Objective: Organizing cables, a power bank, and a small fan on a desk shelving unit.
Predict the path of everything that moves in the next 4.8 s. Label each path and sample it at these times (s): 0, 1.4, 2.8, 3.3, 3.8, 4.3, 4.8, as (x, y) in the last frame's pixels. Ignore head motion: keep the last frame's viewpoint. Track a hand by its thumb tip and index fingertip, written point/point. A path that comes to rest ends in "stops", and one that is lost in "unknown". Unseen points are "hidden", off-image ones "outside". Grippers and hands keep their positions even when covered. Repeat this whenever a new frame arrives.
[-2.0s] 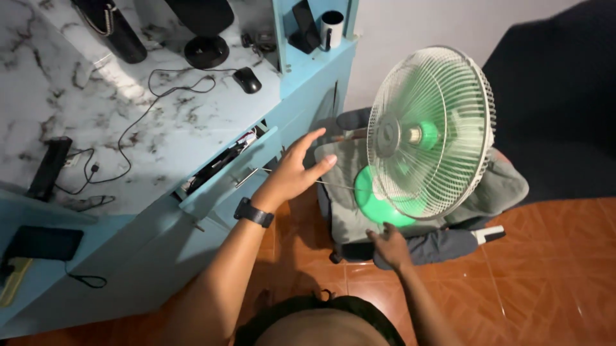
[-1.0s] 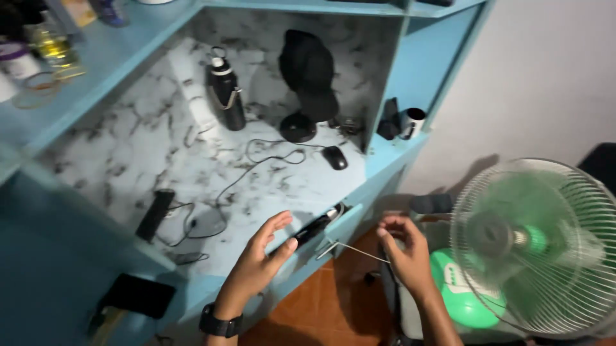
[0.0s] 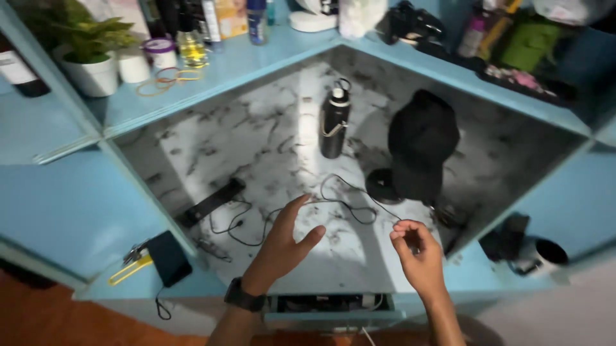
thin-framed eyeglasses: (214, 251) (214, 251) (286, 182) (336, 201) (314, 194) (382, 142) (471, 130)
left hand: (322, 229)/(309, 195) (175, 245)/(174, 234) (266, 196)/(257, 186) (292, 216)/(295, 207) (291, 215)/(293, 205) (353, 171)/(351, 159) (406, 185)/(405, 178)
right hand: (394, 235)/(397, 228) (227, 228)/(228, 220) (288, 193)/(287, 186) (342, 205)/(342, 193) (319, 200)/(322, 184) (383, 162)/(382, 148) (464, 160)/(465, 138)

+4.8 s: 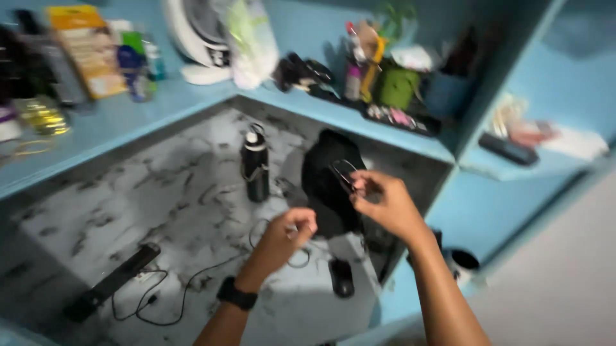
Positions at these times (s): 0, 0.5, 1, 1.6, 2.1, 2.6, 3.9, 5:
black baseball cap: (330, 183) (330, 183) (330, 183) (330, 183) (330, 183) (330, 183) (340, 175) (315, 170)
thin-framed eyeglasses: (346, 176) (351, 215) hidden hidden hidden hidden (121, 329) (121, 329)
left hand: (312, 227)/(312, 219) (309, 219)/(310, 203) (304, 233)/(305, 218) (211, 272)/(208, 260) outside/(82, 345) (92, 332)/(90, 311) (305, 212)/(303, 206) (239, 211)/(252, 207)
right hand: (356, 197)/(354, 177) (361, 232)/(364, 220) (354, 285)/(360, 278) (210, 315)/(221, 304) outside (116, 329)/(134, 324) (355, 217)/(347, 206) (328, 224)/(325, 230)

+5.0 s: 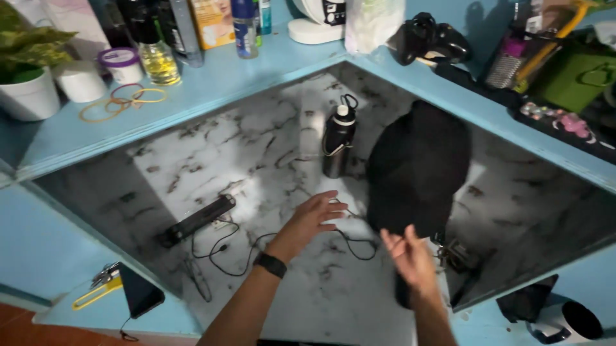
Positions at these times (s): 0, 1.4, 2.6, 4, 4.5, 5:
black baseball cap: (419, 171) (283, 287) stops
black phone stand with round base: (391, 214) (391, 214) (395, 186) (314, 191) (308, 184) (306, 176)
left hand: (322, 198)/(334, 194) (290, 203)/(277, 182) (306, 213)/(300, 190) (305, 195)/(305, 187) (301, 183)/(303, 177) (311, 163)/(313, 161)
right hand: (412, 229)/(406, 235) (404, 193)/(430, 184) (406, 147)/(410, 145) (312, 146)/(310, 134) (285, 111)/(320, 120) (299, 113)/(318, 124)

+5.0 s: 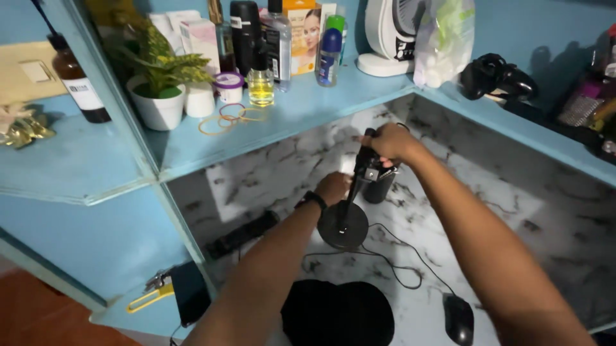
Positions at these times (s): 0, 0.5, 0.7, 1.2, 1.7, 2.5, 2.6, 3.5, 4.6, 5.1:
black phone stand with round base: (350, 200) (348, 203) (348, 196) (342, 177) (352, 167) (345, 168) stops
left hand: (354, 187)/(355, 186) (363, 165)/(361, 147) (359, 162)/(359, 147) (357, 144)/(352, 130) (361, 137)/(357, 123) (353, 122)/(355, 126) (354, 123)/(356, 124) (370, 188)/(367, 185) (329, 229)/(334, 218) (343, 238)/(347, 225)
right hand: (360, 139)/(376, 151) (355, 141)/(364, 156) (357, 143)/(361, 142) (355, 148)/(358, 130) (357, 131)/(362, 116) (357, 113)/(348, 121) (363, 116)/(353, 126) (451, 192)/(436, 190) (395, 254)/(389, 240) (416, 263)/(409, 249)

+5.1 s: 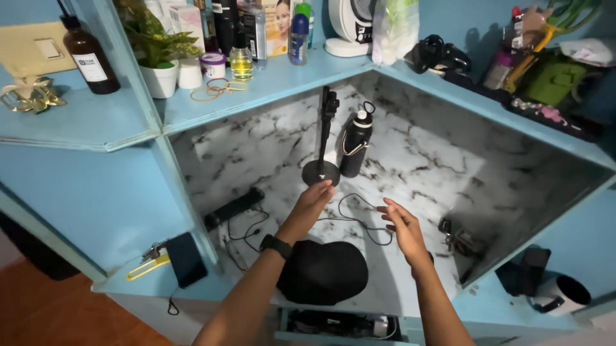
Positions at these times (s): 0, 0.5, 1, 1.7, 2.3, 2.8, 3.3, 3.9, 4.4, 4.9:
left hand: (330, 190)/(332, 183) (336, 190)/(336, 181) (332, 188)/(332, 181) (326, 187)/(328, 182) (325, 181)/(328, 178) (347, 130)/(355, 111) (313, 161)/(320, 155) (310, 176)/(317, 171) (316, 171)/(323, 167) (342, 153)/(351, 140)
right hand: (391, 206)/(385, 199) (396, 200)/(387, 192) (393, 198)/(384, 192) (380, 194)/(371, 189) (377, 193)/(367, 188) (376, 189)/(366, 184) (372, 189)/(363, 186) (380, 194)/(372, 188) (392, 187)/(379, 182) (491, 171)/(442, 147)

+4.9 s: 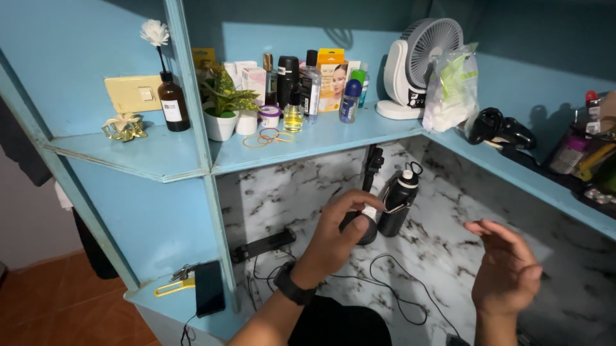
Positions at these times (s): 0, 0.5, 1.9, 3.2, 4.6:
black baseball cap: (342, 324) (342, 324) (344, 339) (410, 256) (377, 177)
left hand: (366, 218)/(378, 205) (354, 227)/(360, 230) (331, 323)/(313, 299) (377, 204)/(388, 209) (358, 140)/(357, 139)
right hand: (537, 267)/(483, 228) (444, 250)/(416, 244) (378, 336)/(394, 330) (418, 319)/(413, 311) (397, 145)/(390, 144)

